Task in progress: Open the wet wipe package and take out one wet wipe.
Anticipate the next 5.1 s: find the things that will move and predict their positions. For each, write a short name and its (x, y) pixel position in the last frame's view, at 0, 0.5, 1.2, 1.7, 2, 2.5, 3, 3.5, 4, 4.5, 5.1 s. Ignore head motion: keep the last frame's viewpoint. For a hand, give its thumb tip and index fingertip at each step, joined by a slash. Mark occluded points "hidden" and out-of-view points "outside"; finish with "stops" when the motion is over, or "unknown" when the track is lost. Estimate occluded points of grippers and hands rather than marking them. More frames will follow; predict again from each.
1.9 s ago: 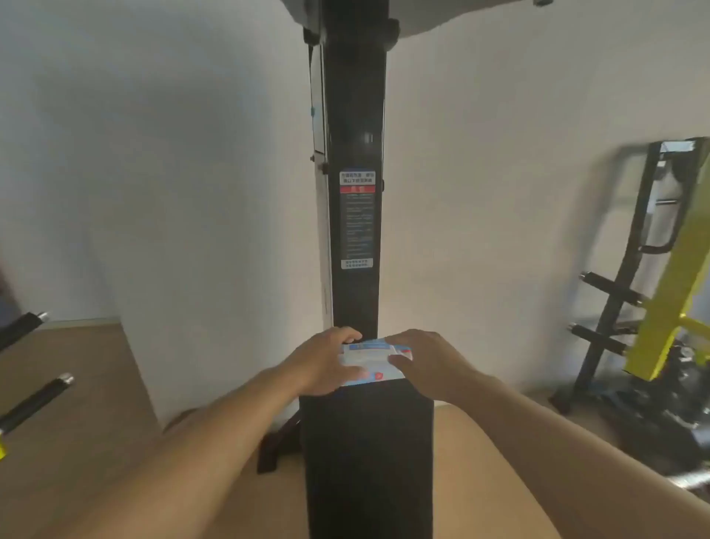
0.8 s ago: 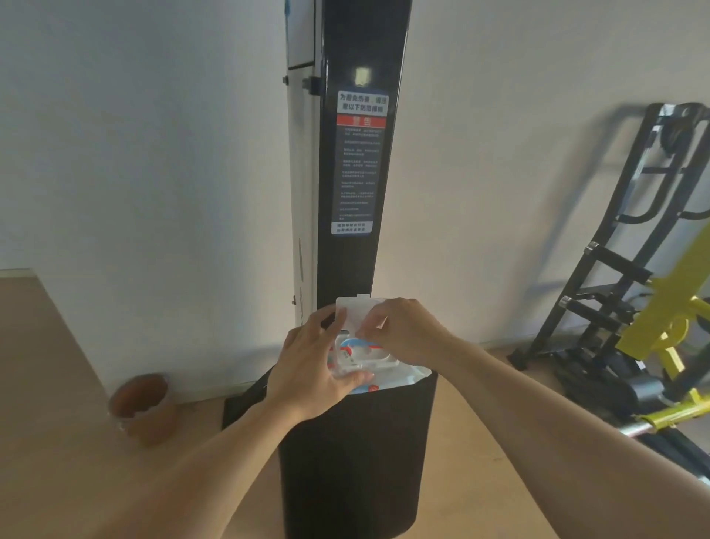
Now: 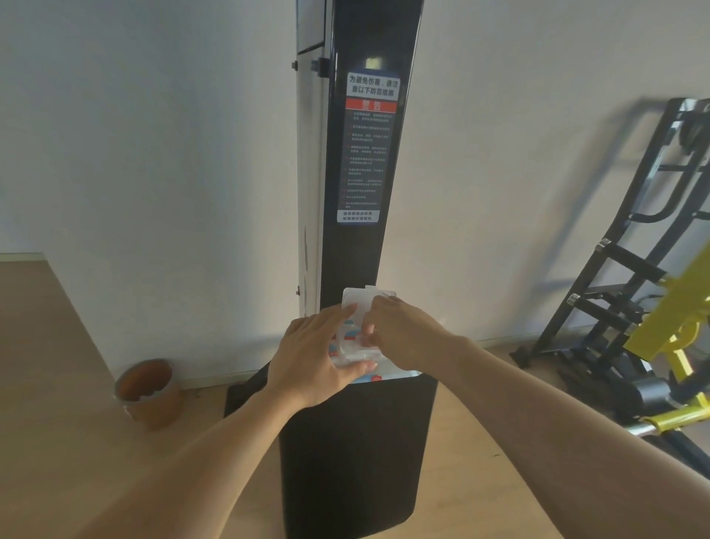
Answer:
white wet wipe: hidden hidden hidden hidden hidden (355, 331) (358, 323) (364, 319) (369, 317) (372, 288) (375, 309)
left hand: (376, 361)/(357, 310) (376, 364)/(360, 322) (376, 364)/(361, 317) (375, 360)/(360, 317) (377, 363)/(361, 317) (373, 357)/(356, 314) (372, 353)/(354, 313) (373, 354)/(354, 314) (373, 354)/(354, 317) (368, 336)/(354, 312) (347, 324)/(344, 324)
right hand: (368, 333)/(371, 330) (375, 339)/(376, 336) (353, 334)/(354, 331) (370, 337)/(366, 330) (360, 330)/(357, 339) (365, 326)/(366, 326) (367, 309)/(365, 304) (374, 285)/(373, 292) (375, 279)/(383, 282) (386, 271)/(392, 271) (398, 269)/(394, 276)

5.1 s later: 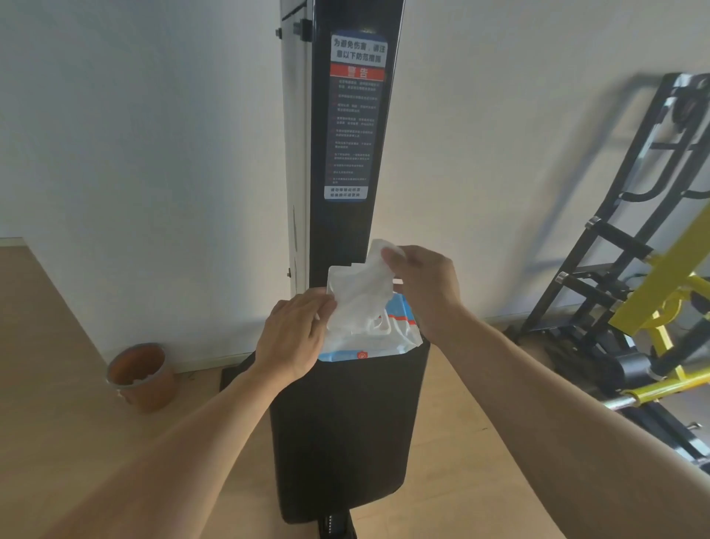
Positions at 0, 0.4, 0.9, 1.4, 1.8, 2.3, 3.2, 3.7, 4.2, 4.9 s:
blue and white wet wipe package: (371, 333) (371, 334) (369, 331) (356, 335) (355, 324) (352, 323) (355, 320) (358, 318) (372, 320) (320, 306)
white wet wipe: (364, 287) (392, 271) (386, 290) hidden hidden hidden hidden hidden (454, 338) (589, 466)
left hand: (335, 302)/(333, 303) (333, 300)/(334, 303) (331, 306)/(328, 303) (339, 304)/(326, 260) (326, 306)/(326, 301) (347, 319)/(338, 302) (351, 332)/(333, 290) (351, 330)/(335, 290) (395, 329)/(381, 317) (566, 430)/(574, 449)
right hand: (387, 247)/(382, 254) (439, 239)/(433, 239) (378, 248)/(393, 263) (370, 302)/(362, 280) (361, 308)/(369, 287) (371, 328)/(370, 316) (385, 300)/(379, 291) (388, 311)/(393, 302) (463, 314)/(445, 303) (610, 455)/(606, 455)

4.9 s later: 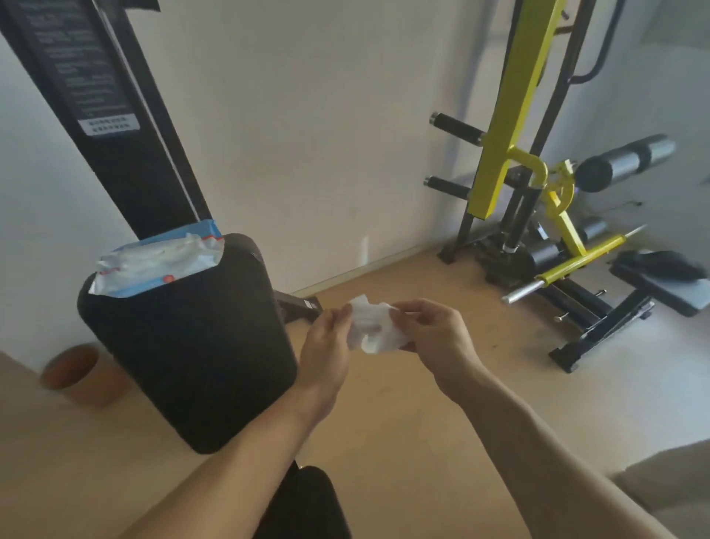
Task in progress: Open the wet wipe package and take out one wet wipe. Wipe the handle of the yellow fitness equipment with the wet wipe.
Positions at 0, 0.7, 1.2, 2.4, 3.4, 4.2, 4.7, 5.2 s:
white wet wipe: (373, 326) (520, 364) (522, 285) (532, 198) (522, 213) (515, 223) (522, 210) (514, 231)
left hand: (347, 300)/(363, 315) (519, 356)/(501, 353) (506, 278)/(507, 280) (541, 171)/(541, 151) (540, 169)/(541, 149) (533, 166)/(542, 149) (527, 166)/(542, 147) (523, 165)/(542, 144)
right hand: (393, 312)/(389, 313) (528, 352)/(528, 331) (535, 267)/(527, 275) (535, 199)/(529, 195) (524, 207)/(528, 203) (519, 219)/(516, 215) (527, 205)/(522, 202) (514, 228)/(514, 224)

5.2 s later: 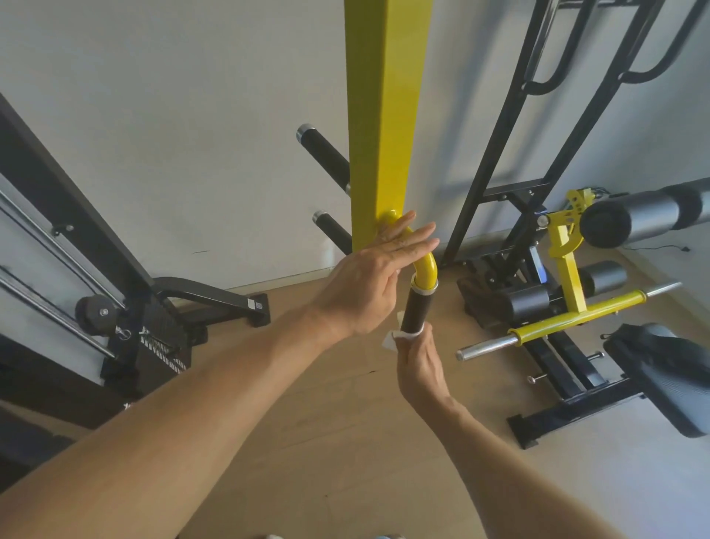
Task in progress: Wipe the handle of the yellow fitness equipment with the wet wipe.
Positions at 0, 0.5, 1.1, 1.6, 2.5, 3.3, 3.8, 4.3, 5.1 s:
white wet wipe: (399, 337) (415, 301) (362, 346) (294, 253) (317, 224) (327, 232) (321, 226) (324, 227) (332, 246)
left hand: (394, 259)/(431, 229) (399, 260)/(434, 231) (400, 258)/(421, 232) (259, 228)/(262, 218) (312, 214)/(317, 215) (322, 219)/(331, 220) stops
right hand: (399, 333)/(404, 324) (409, 300)/(413, 296) (360, 345)/(369, 367) (282, 242)/(293, 245) (316, 231)/(326, 229) (331, 244)/(344, 241) (319, 232)/(332, 228) (327, 233)/(337, 233) (340, 261)/(352, 255)

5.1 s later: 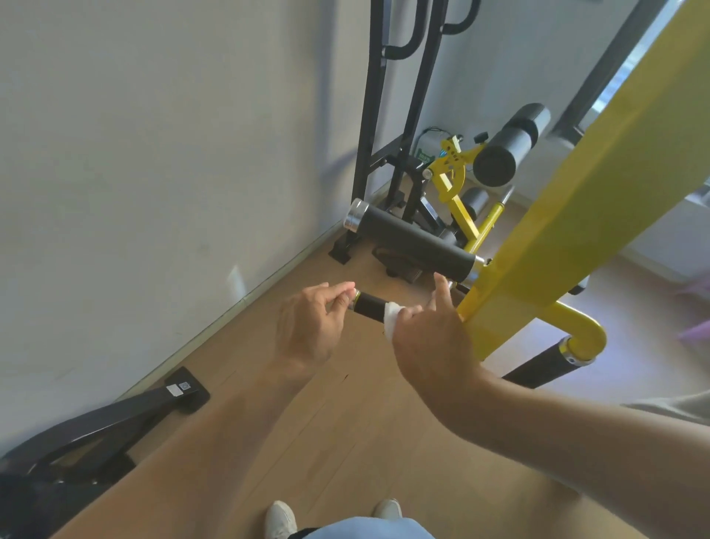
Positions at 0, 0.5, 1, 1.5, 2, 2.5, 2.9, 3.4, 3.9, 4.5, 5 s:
white wet wipe: (392, 319) (365, 284) (373, 276) (377, 232) (339, 232) (348, 224) (349, 223) (355, 228) (352, 223) (353, 233) (375, 232)
left hand: (349, 288)/(350, 281) (296, 243)/(322, 256) (346, 230)/(347, 225) (356, 233)/(327, 196) (316, 202)/(325, 194) (343, 208)/(351, 194) (342, 204)/(357, 196) (339, 208)/(350, 196) (344, 201)/(354, 188) (338, 197)/(350, 195) (348, 207)/(357, 197)
right hand: (420, 334)/(422, 318) (365, 257)/(349, 268) (449, 221)/(356, 228) (399, 221)/(404, 146) (323, 230)/(342, 209) (346, 225)/(362, 220) (335, 227)/(355, 210) (351, 246)/(352, 225) (340, 259)/(340, 202) (328, 281)/(357, 211) (389, 237)/(407, 231)

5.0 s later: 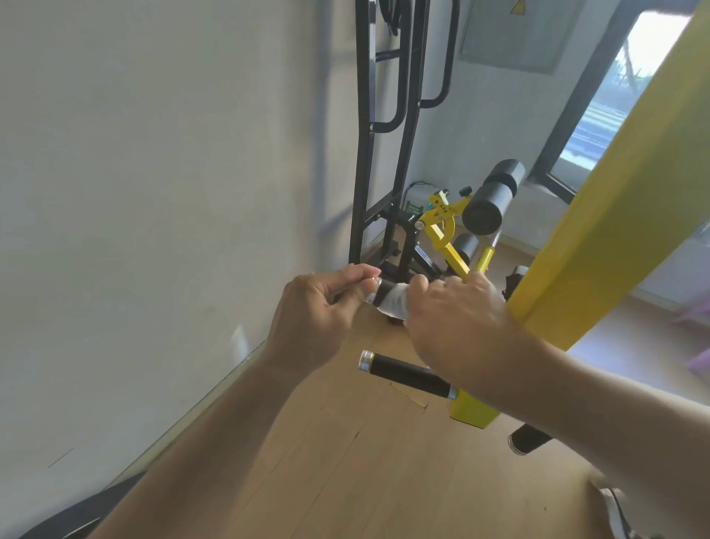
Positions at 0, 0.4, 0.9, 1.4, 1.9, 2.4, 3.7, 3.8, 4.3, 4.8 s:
white wet wipe: (395, 301) (440, 317) (435, 318) (386, 300) (394, 303) (411, 314) (356, 373) (365, 366) (385, 461) outside
left hand: (371, 281)/(377, 272) (375, 279)/(381, 270) (370, 277)/(376, 270) (369, 278)/(375, 270) (366, 282)/(370, 275) (364, 281)/(370, 274) (354, 361)/(358, 352) (354, 361)/(357, 353) (342, 426)/(350, 434) outside
right hand: (408, 305)/(424, 298) (459, 322)/(474, 316) (450, 324)/(465, 313) (407, 303)/(415, 303) (384, 320)/(414, 305) (413, 332)/(433, 301) (356, 367)/(353, 358) (361, 374)/(364, 366) (401, 460)/(397, 451) outside

